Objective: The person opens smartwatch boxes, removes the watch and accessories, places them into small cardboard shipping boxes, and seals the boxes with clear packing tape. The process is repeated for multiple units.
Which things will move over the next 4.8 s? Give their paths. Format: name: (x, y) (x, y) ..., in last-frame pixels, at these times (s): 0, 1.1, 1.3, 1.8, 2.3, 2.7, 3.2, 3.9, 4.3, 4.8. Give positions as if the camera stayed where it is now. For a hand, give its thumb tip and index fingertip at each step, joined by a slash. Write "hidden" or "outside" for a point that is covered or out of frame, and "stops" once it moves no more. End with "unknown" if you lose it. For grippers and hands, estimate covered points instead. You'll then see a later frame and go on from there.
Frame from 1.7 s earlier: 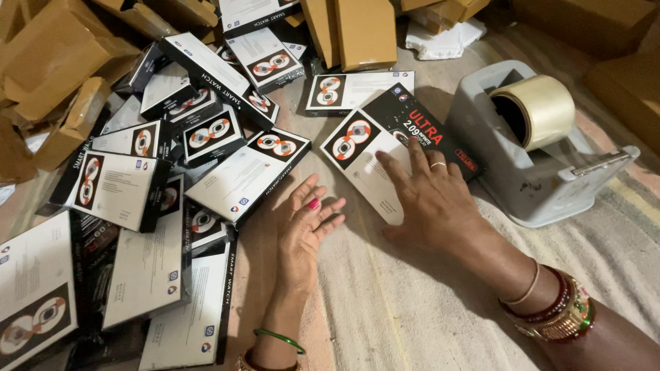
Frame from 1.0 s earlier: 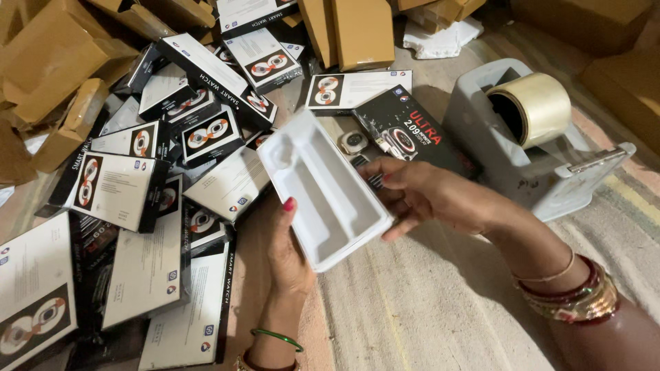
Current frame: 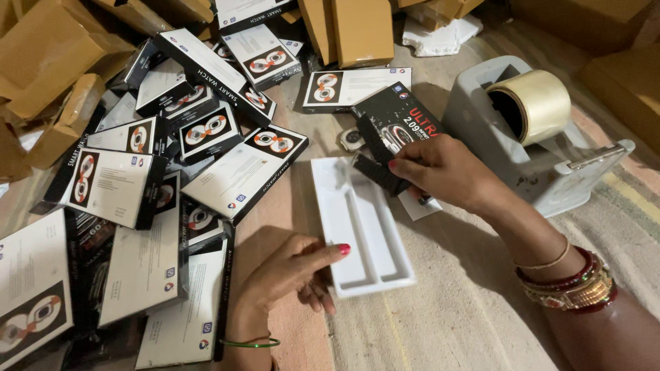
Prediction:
white smartwatch box tray: (361, 225) (340, 226) (344, 226) (345, 224) (348, 224) (341, 218) (347, 223) (351, 224) stops
black ULTRA box lid: (404, 126) (404, 126) (404, 126) (403, 141) (412, 138) (412, 138) (418, 130) (425, 131) stops
black ribbed watch strap: (379, 173) (355, 226) (362, 227) (363, 219) stops
black watch strap with holes: (384, 175) (359, 163) (352, 192) (358, 211) stops
white charging cable: hidden hidden hidden hidden (357, 181) (325, 228) (336, 239) stops
smartwatch body: (352, 139) (352, 139) (352, 139) (352, 139) (352, 139) (352, 139) (352, 139) (350, 139) (364, 153) (450, 147)
left hand: (341, 249)/(340, 270) (375, 254)/(352, 206) (355, 238)/(340, 204) (317, 216)/(307, 199) (308, 214)/(306, 201) (311, 213)/(306, 201) (315, 214)/(308, 201) (311, 208)/(302, 196) (311, 203)/(288, 181) (312, 198)/(303, 182)
right hand: (394, 166)/(397, 181) (375, 186)/(374, 186) (375, 209)/(369, 197) (408, 163)/(418, 148) (386, 189)/(381, 177) (338, 266)/(332, 262) (386, 197)/(407, 185) (348, 155)/(328, 135) (355, 160)/(349, 142) (465, 76)/(398, 122)

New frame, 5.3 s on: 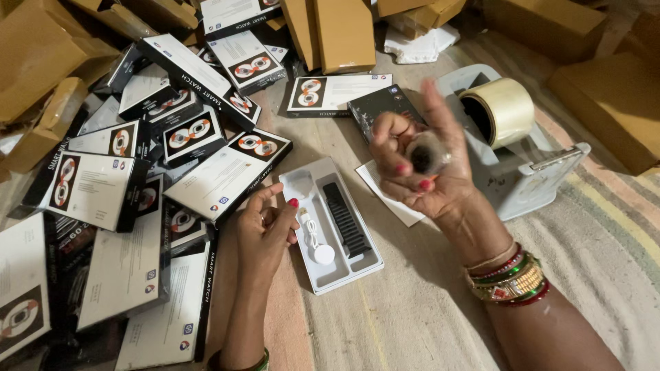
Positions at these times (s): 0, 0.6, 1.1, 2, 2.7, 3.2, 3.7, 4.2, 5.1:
white smartwatch box tray: (331, 225) (370, 251) (369, 252) (347, 243) (348, 242) (344, 237) (328, 246) (325, 237) hidden
black ULTRA box lid: (392, 118) (392, 118) (392, 118) (392, 118) (391, 132) (374, 138) (317, 223) (322, 221) (393, 190)
smartwatch body: (425, 157) (339, 180) (321, 206) (300, 206) (300, 206) (300, 206) hidden hidden hidden
white paper leaflet: (390, 195) hidden hidden (371, 181) (344, 230) (344, 230) hidden hidden hidden
left hand: (294, 206)/(284, 186) (327, 243)/(293, 199) (329, 240)/(298, 191) (306, 232)/(288, 192) (298, 221)/(287, 192) (302, 229)/(268, 194) (272, 192)/(286, 199) (298, 211)/(272, 199) (358, 59)/(322, 53)
right hand: (422, 86)/(372, 145) (343, 173)/(343, 159) (336, 198)/(331, 189) (383, 202)/(383, 198) (372, 185)/(409, 114) (363, 193)/(394, 121) (349, 278)/(335, 191) (360, 296)/(339, 202) (360, 198)/(368, 193)

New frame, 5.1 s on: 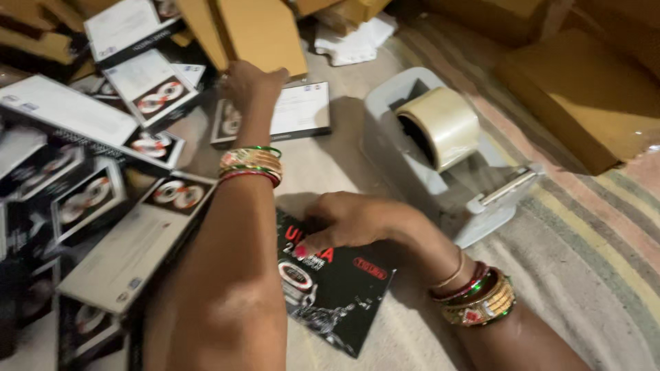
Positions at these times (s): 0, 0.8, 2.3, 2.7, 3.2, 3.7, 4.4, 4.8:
black ULTRA box lid: (325, 280) (300, 187) (315, 207) (323, 173) (305, 198) (262, 264) (251, 317) hidden
brown cardboard shipping box: (263, 36) (166, 342) outside outside outside outside outside outside
left hand: (282, 73)/(240, 71) (67, 296)/(97, 282) (327, 353)/(278, 282) (305, 302)/(203, 233) (308, 304)/(194, 238) (302, 305)/(169, 248) (307, 314)/(201, 244) (327, 322)/(264, 259)
right hand: (303, 254)/(315, 238) (305, 170)/(318, 160) (331, 191)/(346, 126) (341, 183)/(371, 106) (329, 193)/(349, 120) (286, 247)/(324, 147) (293, 268)/(279, 251) (321, 266)/(304, 259)

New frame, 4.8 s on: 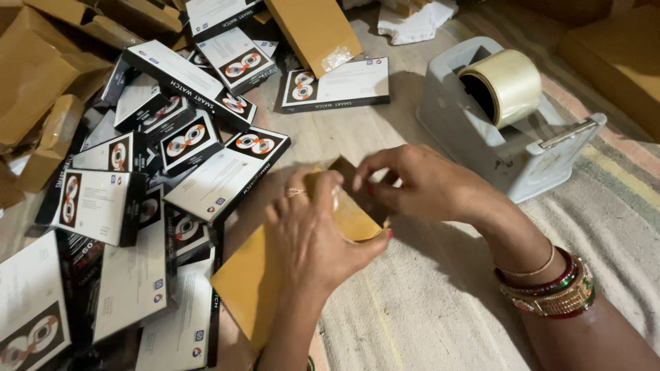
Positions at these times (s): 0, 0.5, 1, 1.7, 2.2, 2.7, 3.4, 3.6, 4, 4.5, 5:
brown cardboard shipping box: (294, 253) (301, 254) (304, 255) (304, 258) (300, 253) (298, 252) (297, 251) (300, 249) (346, 231) (319, 255) (310, 255)
left hand: (381, 238)/(334, 179) (395, 221)/(351, 174) (390, 249)/(335, 162) (388, 249)/(349, 179) (385, 252)/(356, 184) (384, 247)/(358, 192) (380, 244)/(356, 190) (388, 222)/(355, 171) (439, 173)/(348, 132) (360, 202)/(300, 146) (293, 196)/(268, 151)
right hand: (380, 193)/(364, 190) (375, 186)/(371, 173) (375, 198)/(379, 184) (370, 209)/(364, 185) (389, 196)/(390, 185) (535, 119)/(552, 126) (601, 118)/(596, 136) (574, 142)/(562, 149) (587, 151)/(591, 153) (406, 170)/(415, 140) (313, 171)/(324, 96)

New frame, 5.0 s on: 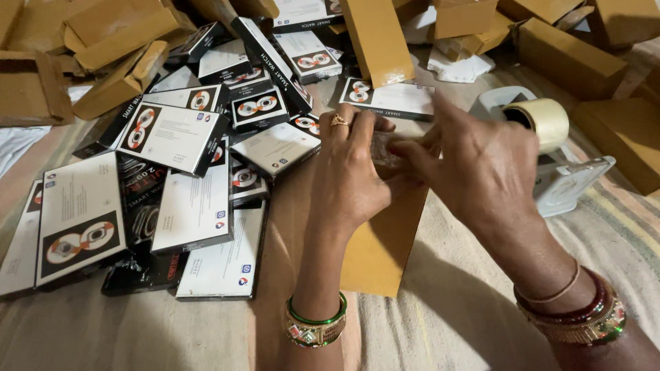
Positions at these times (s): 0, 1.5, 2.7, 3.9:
brown cardboard shipping box: (382, 216) (383, 197) (395, 207) (382, 183)
left hand: (376, 168)/(377, 124) (398, 197)/(378, 155) (367, 171)/(353, 163) (339, 148)/(326, 160)
right hand: (402, 150)/(432, 94) (429, 140)/(417, 159) (428, 150)/(419, 148) (460, 133)/(459, 129)

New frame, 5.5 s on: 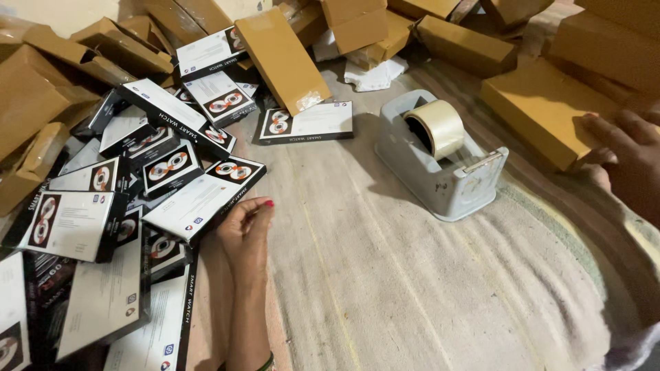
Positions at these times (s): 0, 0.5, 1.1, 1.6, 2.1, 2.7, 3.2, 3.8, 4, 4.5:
brown cardboard shipping box: hidden hidden (426, 7) (236, 102) stops
black and white smartwatch box: (306, 123) (306, 123) (306, 123) (309, 121) (313, 145) (293, 174) (287, 185) (307, 217) (294, 198) (310, 205)
left hand: (269, 206)/(268, 201) (281, 206)/(281, 205) (282, 212)/(281, 208) (287, 216)/(280, 207) (299, 211)/(293, 203) (275, 194)/(276, 191) (259, 194)/(285, 195) (258, 193)/(265, 195) (240, 189)/(265, 184) (272, 200)/(273, 195)

